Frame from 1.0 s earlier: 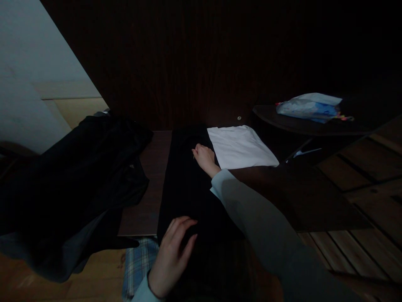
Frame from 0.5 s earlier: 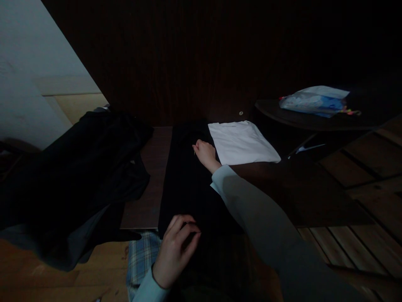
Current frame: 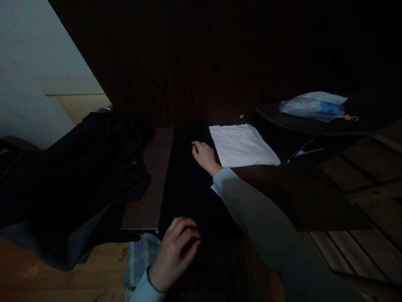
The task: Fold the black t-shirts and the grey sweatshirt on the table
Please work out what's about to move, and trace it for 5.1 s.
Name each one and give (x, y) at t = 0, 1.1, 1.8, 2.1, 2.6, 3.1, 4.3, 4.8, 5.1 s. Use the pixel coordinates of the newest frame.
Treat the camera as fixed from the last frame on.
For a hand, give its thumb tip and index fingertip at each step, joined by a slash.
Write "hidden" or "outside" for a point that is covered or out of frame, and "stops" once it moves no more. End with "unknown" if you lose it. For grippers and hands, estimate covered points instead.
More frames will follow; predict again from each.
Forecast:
black t-shirt with white lettering: (192, 190) (194, 194) (190, 194) (191, 172) (189, 174) (186, 164) stops
left hand: (196, 239)/(199, 241) (158, 237)/(173, 218) (162, 205)/(167, 200) (172, 158)/(169, 161) (174, 154)/(174, 150) (159, 111)/(160, 111) (165, 157)/(160, 151) (166, 158)/(158, 151) (163, 157)/(156, 157)
right hand: (195, 148)/(192, 146) (231, 240)/(217, 219) (226, 199)/(215, 194) (208, 158)/(204, 158) (205, 148)/(201, 151) (210, 108)/(204, 112) (206, 153)/(206, 150) (207, 151)/(209, 149) (211, 153)/(211, 149)

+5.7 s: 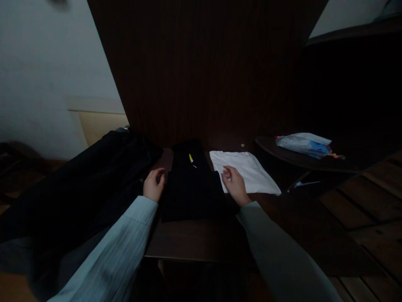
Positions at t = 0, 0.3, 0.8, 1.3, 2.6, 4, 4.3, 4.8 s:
black t-shirt with white lettering: (194, 186) (193, 186) (193, 186) (193, 186) (193, 189) (200, 195) (201, 196) (195, 194)
left hand: (164, 177)/(166, 172) (156, 207)/(154, 197) (165, 218)/(160, 201) (164, 215)/(164, 202) (162, 222)/(168, 220) (203, 187)/(205, 177) (203, 187)/(204, 177) (193, 173)/(197, 168)
right hand: (223, 175)/(221, 169) (230, 201)/(229, 203) (227, 212)/(227, 209) (225, 212)/(224, 210) (225, 214)/(230, 218) (197, 151)/(201, 145) (195, 149)/(196, 147) (197, 155)/(194, 154)

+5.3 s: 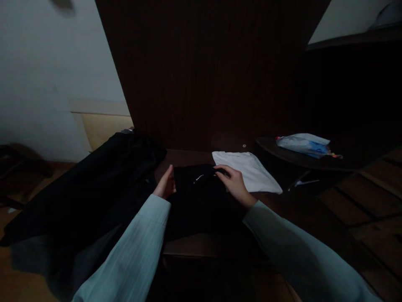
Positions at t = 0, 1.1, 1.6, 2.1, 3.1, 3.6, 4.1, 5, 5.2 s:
left hand: (173, 167)/(180, 176) (184, 221)/(182, 216) (184, 230)/(185, 227) (176, 184)/(173, 178) (180, 174)/(172, 162) (178, 177)/(170, 168) (194, 187)/(194, 175) (191, 185)/(191, 177) (188, 183)/(191, 177)
right hand: (216, 172)/(214, 169) (234, 221)/(229, 220) (234, 233)/(229, 232) (229, 183)/(229, 180) (211, 175)/(209, 173) (216, 175)/(215, 168) (193, 187)/(194, 176) (199, 207)/(200, 184) (223, 238)/(213, 207)

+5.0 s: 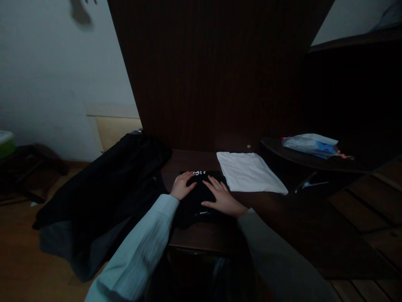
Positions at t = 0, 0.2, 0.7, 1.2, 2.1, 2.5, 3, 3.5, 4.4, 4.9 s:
black t-shirt with white lettering: (199, 199) (200, 200) (202, 198) (203, 200) (211, 226) (203, 220) (201, 198) (203, 197) stops
left hand: (195, 183)/(196, 175) (193, 180)/(195, 175) (175, 226)/(184, 213) (172, 229)/(179, 219) (213, 298)/(222, 271) outside/(231, 290) (184, 250)/(189, 221) (174, 208)/(175, 194) (185, 225)/(180, 227) (184, 231)/(181, 228)
right hand: (203, 203)/(204, 182) (225, 232)/(217, 204) (230, 220)/(221, 216) (243, 242)/(235, 228) unknown

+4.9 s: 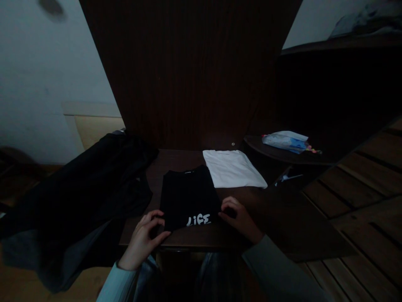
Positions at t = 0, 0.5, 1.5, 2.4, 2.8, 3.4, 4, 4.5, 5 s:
left hand: (167, 231)/(164, 228) (166, 227)/(167, 227) (159, 219)/(160, 221) (162, 220)/(156, 228) (164, 221)/(169, 214) (163, 217)/(168, 215) (175, 194)/(175, 180) (176, 201)/(175, 186) (174, 200)/(176, 187)
right hand: (219, 212)/(223, 214) (221, 209)/(223, 214) (219, 211)/(219, 214) (221, 211)/(222, 211) (219, 212)/(213, 206) (219, 211)/(214, 202) (204, 193)/(201, 188) (202, 197)/(201, 182) (202, 195)/(202, 180)

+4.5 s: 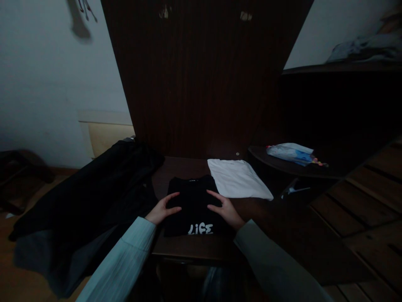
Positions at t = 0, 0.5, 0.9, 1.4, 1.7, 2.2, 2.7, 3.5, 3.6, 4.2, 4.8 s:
left hand: (181, 208)/(180, 194) (180, 207)/(181, 195) (178, 205)/(176, 193) (183, 187)/(182, 185) (183, 186)/(181, 180) (173, 182)/(176, 178) (172, 183)/(173, 175) (169, 180)/(170, 181) (170, 179)/(171, 180) (174, 180)/(172, 181) (167, 177)/(167, 179)
right hand: (207, 206)/(206, 191) (208, 204)/(207, 189) (209, 201)/(209, 188) (207, 190)/(203, 187) (209, 188)/(206, 183) (217, 185)/(211, 181) (210, 183)/(207, 180) (216, 181)/(215, 176) (215, 181)/(215, 176) (211, 179)/(211, 179) (216, 178)/(215, 179)

